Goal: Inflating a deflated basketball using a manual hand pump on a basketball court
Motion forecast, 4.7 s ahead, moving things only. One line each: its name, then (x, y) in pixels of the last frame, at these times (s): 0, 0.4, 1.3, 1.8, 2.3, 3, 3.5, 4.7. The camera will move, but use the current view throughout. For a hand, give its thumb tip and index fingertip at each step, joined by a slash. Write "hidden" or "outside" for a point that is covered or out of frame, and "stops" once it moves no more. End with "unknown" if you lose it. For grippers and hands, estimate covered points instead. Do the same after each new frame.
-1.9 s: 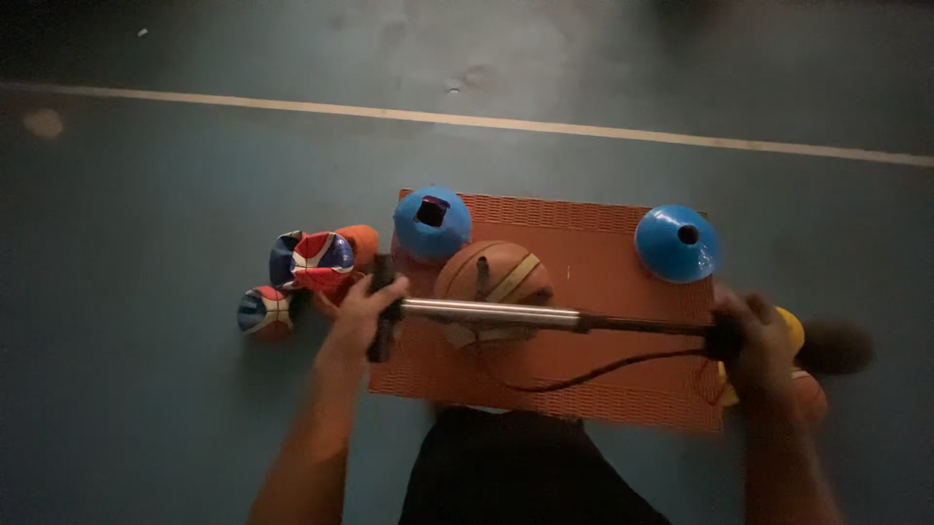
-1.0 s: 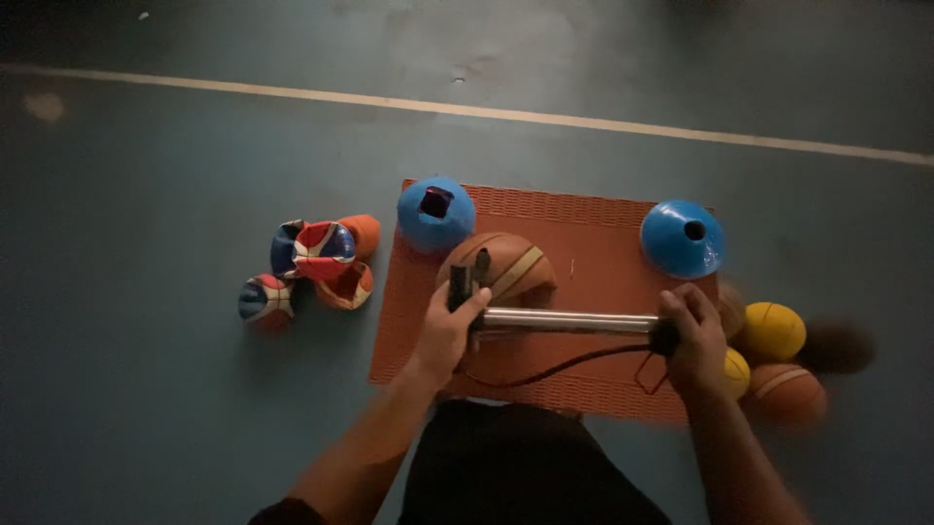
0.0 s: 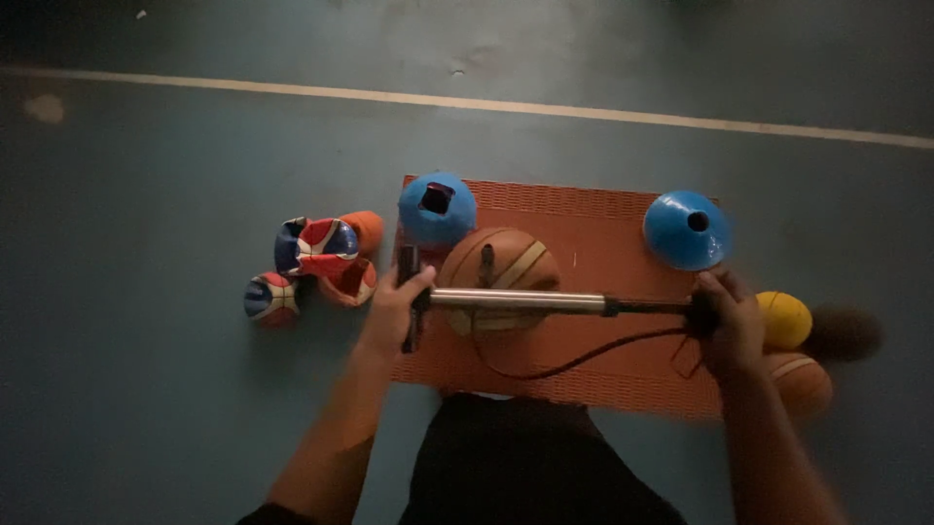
silver and black hand pump: (536, 300) (573, 310) (515, 298) (576, 309) (521, 301) (555, 314) (584, 320) (586, 312)
left hand: (424, 270)/(428, 279) (470, 272)/(462, 285) (399, 270)/(403, 276) (482, 275)/(473, 278) (409, 266)/(411, 273) (453, 281)/(441, 282) (485, 295)/(470, 292) (491, 279)/(480, 279)
right hand: (705, 276)/(701, 279) (660, 284)/(661, 294) (704, 277)/(695, 277) (652, 287)/(657, 296) (723, 288)/(722, 279) (685, 287)/(687, 299) (670, 287)/(677, 295) (670, 293)/(675, 298)

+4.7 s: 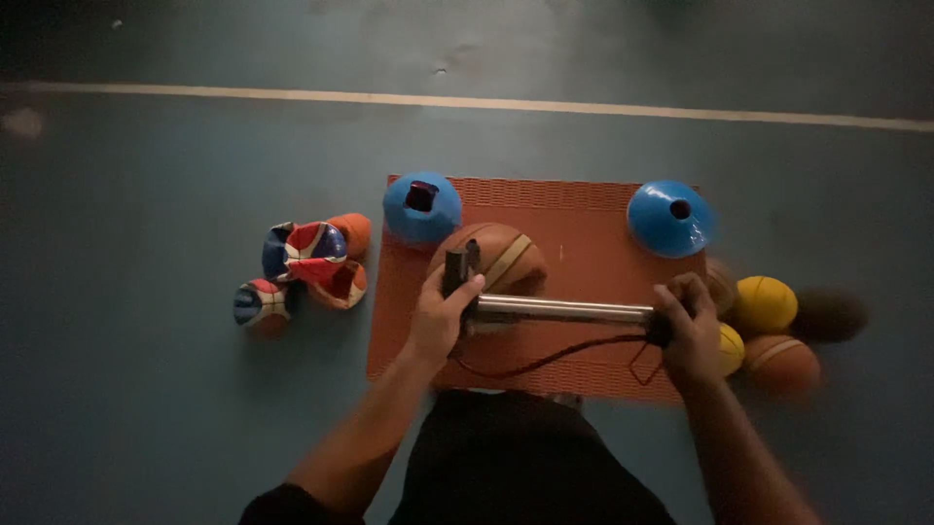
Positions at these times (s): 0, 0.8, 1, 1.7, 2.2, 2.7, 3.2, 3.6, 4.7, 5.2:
silver and black hand pump: (578, 311) (511, 303) (544, 309) (600, 321) (703, 296) (680, 308) (678, 314) (683, 316) (654, 311) (652, 304)
brown basketball with cream stripes: (487, 273) (487, 273) (487, 273) (487, 273) (494, 286) (505, 284) (521, 295) (523, 287) (524, 289) (524, 298)
left hand: (482, 280)/(472, 281) (392, 269)/(399, 275) (438, 274)/(434, 276) (463, 261)/(466, 239) (475, 326)/(434, 263) (485, 301)/(458, 252) (494, 295)/(490, 245) (493, 300)/(475, 263) (498, 317)/(467, 268) (456, 276)/(449, 249)
right hand: (661, 289)/(667, 294) (708, 289)/(699, 275) (680, 292)/(681, 297) (660, 318)/(667, 327) (763, 327)/(752, 326) (741, 339)/(720, 339) (742, 352)/(721, 342) (743, 350)/(723, 347) (710, 336)/(706, 344) (709, 327)/(708, 337)

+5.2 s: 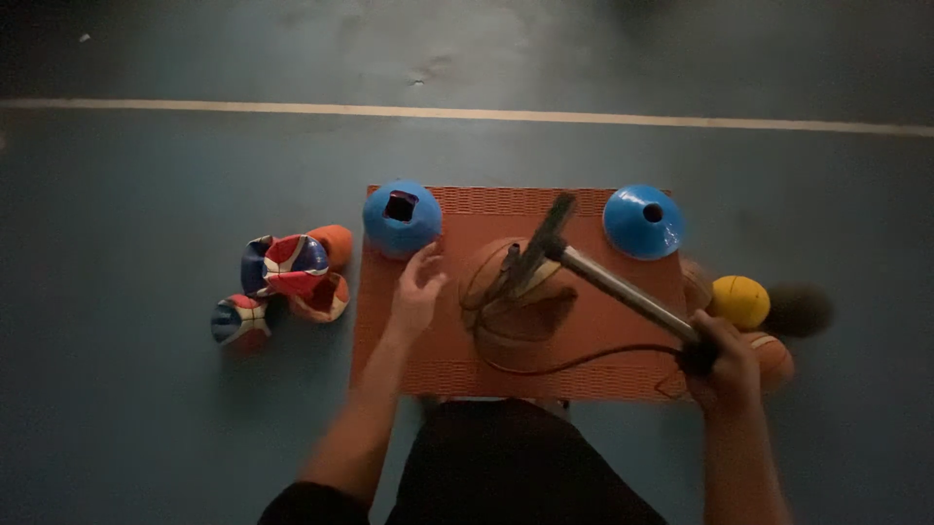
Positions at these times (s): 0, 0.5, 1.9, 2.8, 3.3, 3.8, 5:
silver and black hand pump: (638, 300) (548, 302) (548, 322) (524, 303) (551, 308) (461, 291) (463, 301)
left hand: (443, 279)/(435, 252) (446, 278)/(440, 262) (450, 300)/(440, 294) (423, 277)/(415, 278) (456, 285)/(436, 277) (346, 274)/(357, 273) (360, 278)/(358, 280)
right hand: (694, 321)/(693, 331) (634, 290)/(641, 296) (622, 293)/(630, 300) (650, 273)/(654, 280) (638, 282)/(643, 290) (700, 276)/(690, 273) (694, 288)/(692, 273)

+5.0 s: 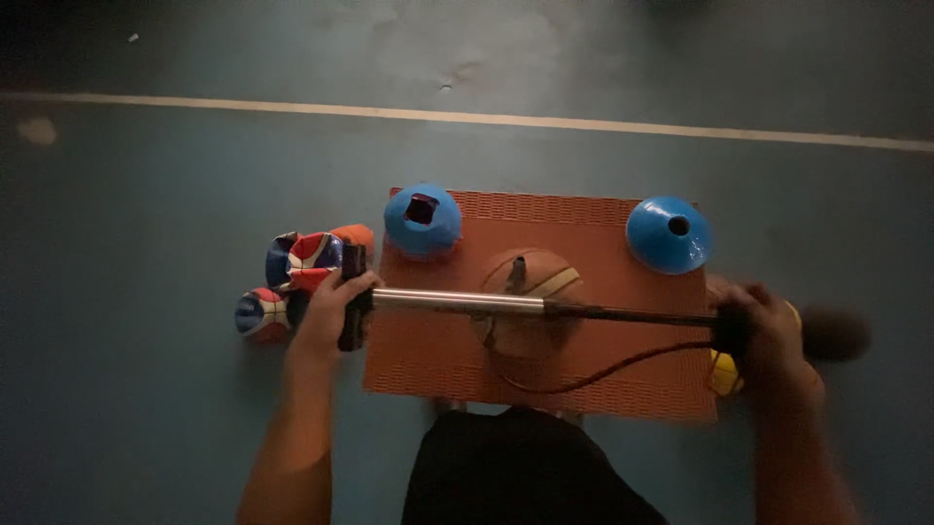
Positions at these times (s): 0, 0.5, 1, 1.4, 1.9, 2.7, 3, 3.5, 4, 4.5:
silver and black hand pump: (479, 303) (539, 299) (576, 313) (482, 300) (549, 310) (497, 305) (505, 303) (574, 313) (486, 305) (533, 310)
left hand: (379, 275)/(377, 278) (436, 266)/(430, 271) (475, 284)/(465, 285) (376, 274)/(374, 272) (451, 282)/(444, 284) (396, 280)/(391, 280) (388, 280)/(399, 282) (478, 286)/(470, 288) (383, 281)/(381, 275) (436, 282)/(430, 279)
right hand: (716, 303)/(714, 288) (671, 286)/(675, 291) (648, 288)/(649, 297) (709, 309)/(716, 277) (660, 287)/(661, 301) (718, 280)/(712, 281) (695, 306)/(690, 278) (646, 284)/(648, 297) (699, 289)/(697, 291) (677, 286)/(677, 295)

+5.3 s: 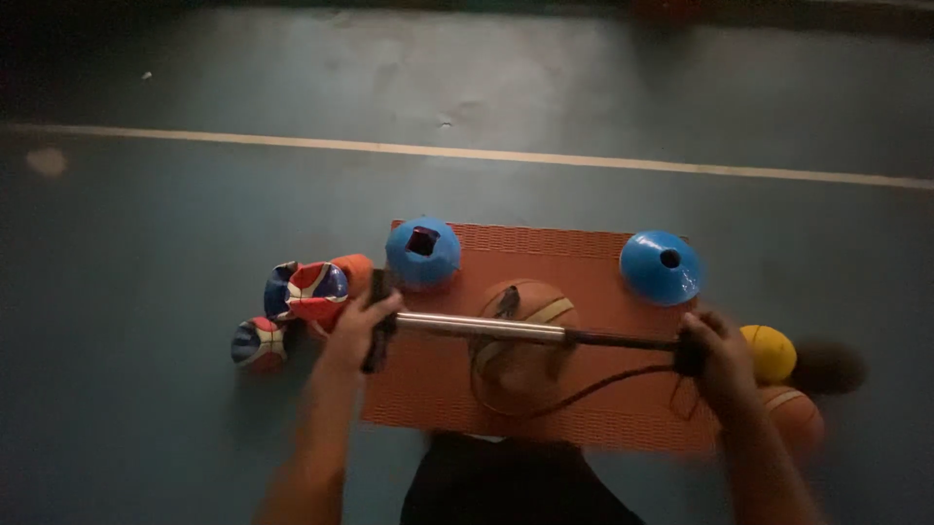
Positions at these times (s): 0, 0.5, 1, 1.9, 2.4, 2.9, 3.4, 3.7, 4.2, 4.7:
silver and black hand pump: (499, 330) (532, 336) (566, 345) (524, 342) (551, 355) (471, 324) (550, 342) (561, 346) (465, 324) (539, 337)
left hand: (406, 303)/(400, 292) (438, 307)/(430, 307) (476, 317)/(468, 318) (430, 311)/(425, 312) (455, 323)/(447, 324) (362, 300)/(370, 301) (457, 308)/(447, 310) (469, 316)/(460, 315) (358, 299)/(366, 302) (445, 309)/(439, 308)
right hand: (685, 319)/(686, 323) (657, 317)/(660, 329) (637, 319)/(647, 324) (652, 323)/(652, 334) (615, 333)/(627, 331) (691, 325)/(685, 313) (639, 318)/(641, 330) (630, 323)/(636, 333) (695, 308)/(684, 307) (642, 314)/(645, 328)

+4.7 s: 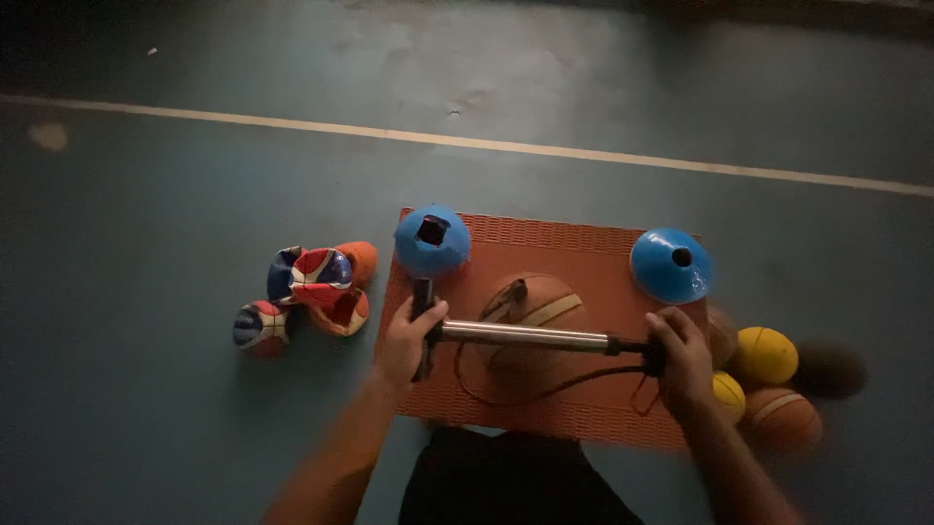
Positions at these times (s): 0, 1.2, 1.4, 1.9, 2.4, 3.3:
silver and black hand pump: (543, 337) (523, 339) (543, 343) (524, 337) (508, 344) (495, 339)
left hand: (449, 306)/(443, 305) (430, 305)/(423, 310) (449, 308)/(443, 314) (432, 311)/(407, 303) (402, 306)/(401, 322) (379, 294)/(390, 309)
right hand: (648, 315)/(650, 329) (647, 320)/(649, 325) (629, 321)/(629, 330) (653, 312)/(651, 315) (670, 316)/(669, 333) (673, 326)/(672, 331)

